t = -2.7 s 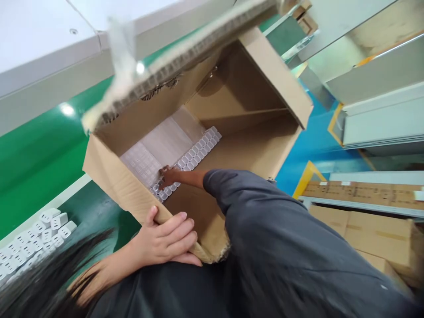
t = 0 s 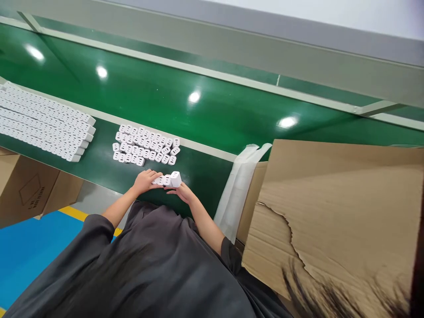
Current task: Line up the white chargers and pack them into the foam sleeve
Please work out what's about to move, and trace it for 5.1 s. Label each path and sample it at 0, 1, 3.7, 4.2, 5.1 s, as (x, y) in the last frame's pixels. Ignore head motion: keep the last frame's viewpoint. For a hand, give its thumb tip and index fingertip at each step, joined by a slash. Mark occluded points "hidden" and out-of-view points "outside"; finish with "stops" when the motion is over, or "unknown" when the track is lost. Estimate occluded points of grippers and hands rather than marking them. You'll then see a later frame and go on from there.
large open cardboard box: (344, 225) (344, 225) (387, 274) (362, 237) (362, 237)
stack of white chargers: (168, 180) (178, 175) hidden hidden hidden
stack of white chargers: hidden hidden (371, 235) hidden (192, 215)
left hand: (163, 186)/(162, 175) (170, 177)/(174, 169) outside outside (181, 218)/(185, 196)
right hand: (171, 182)/(167, 178) (185, 179)/(184, 174) (350, 202)/(351, 198) outside (183, 202)/(173, 188)

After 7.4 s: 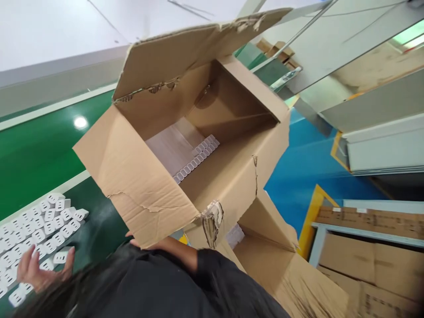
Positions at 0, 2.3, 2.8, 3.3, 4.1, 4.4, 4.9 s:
large open cardboard box: (192, 137) (205, 150) (192, 147) stops
stack of white chargers: hidden hidden hidden (108, 284) (100, 231) stops
left hand: (82, 243)/(44, 243) (177, 206)/(181, 183) (177, 221)/(170, 168) (95, 303)/(70, 265) (97, 240)/(94, 230) (91, 243)/(89, 233) (91, 243)/(91, 233)

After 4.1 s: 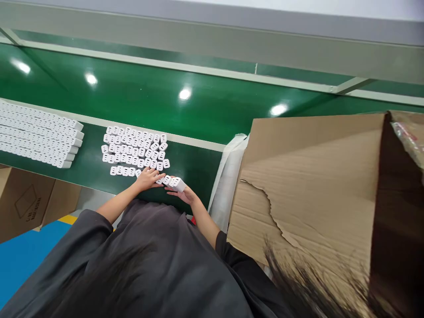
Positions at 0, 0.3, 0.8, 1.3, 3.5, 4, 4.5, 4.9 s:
large open cardboard box: (338, 212) (338, 212) (338, 212) (338, 212) (400, 238) outside (312, 203) (312, 203)
left hand: (163, 184)/(164, 175) (158, 181)/(160, 174) (159, 182)/(162, 176) (158, 179)/(159, 170) outside/(375, 283) outside/(384, 282) (286, 265)/(330, 242) (165, 217)/(166, 189)

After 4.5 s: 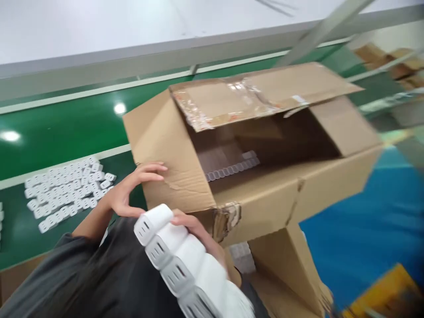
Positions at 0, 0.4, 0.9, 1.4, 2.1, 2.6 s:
stack of white chargers: hidden (117, 223) (111, 219) (96, 218) (70, 224) (63, 225)
left hand: (147, 211)/(163, 181) (114, 233)/(103, 208) (115, 224)/(111, 212) (80, 227)/(79, 219) (71, 231)/(65, 224) (107, 199)/(100, 191)

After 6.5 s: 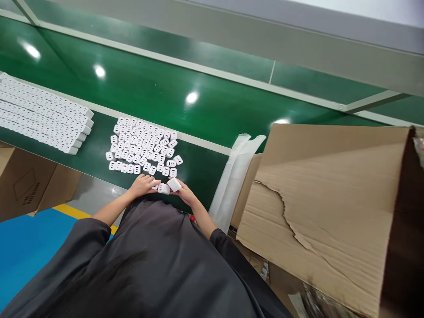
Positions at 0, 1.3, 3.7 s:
large open cardboard box: (341, 221) (341, 221) (393, 269)
left hand: (158, 190)/(159, 181) (157, 182)/(164, 177) outside/(409, 309)
right hand: (171, 186)/(168, 178) (177, 193)/(176, 177) unknown

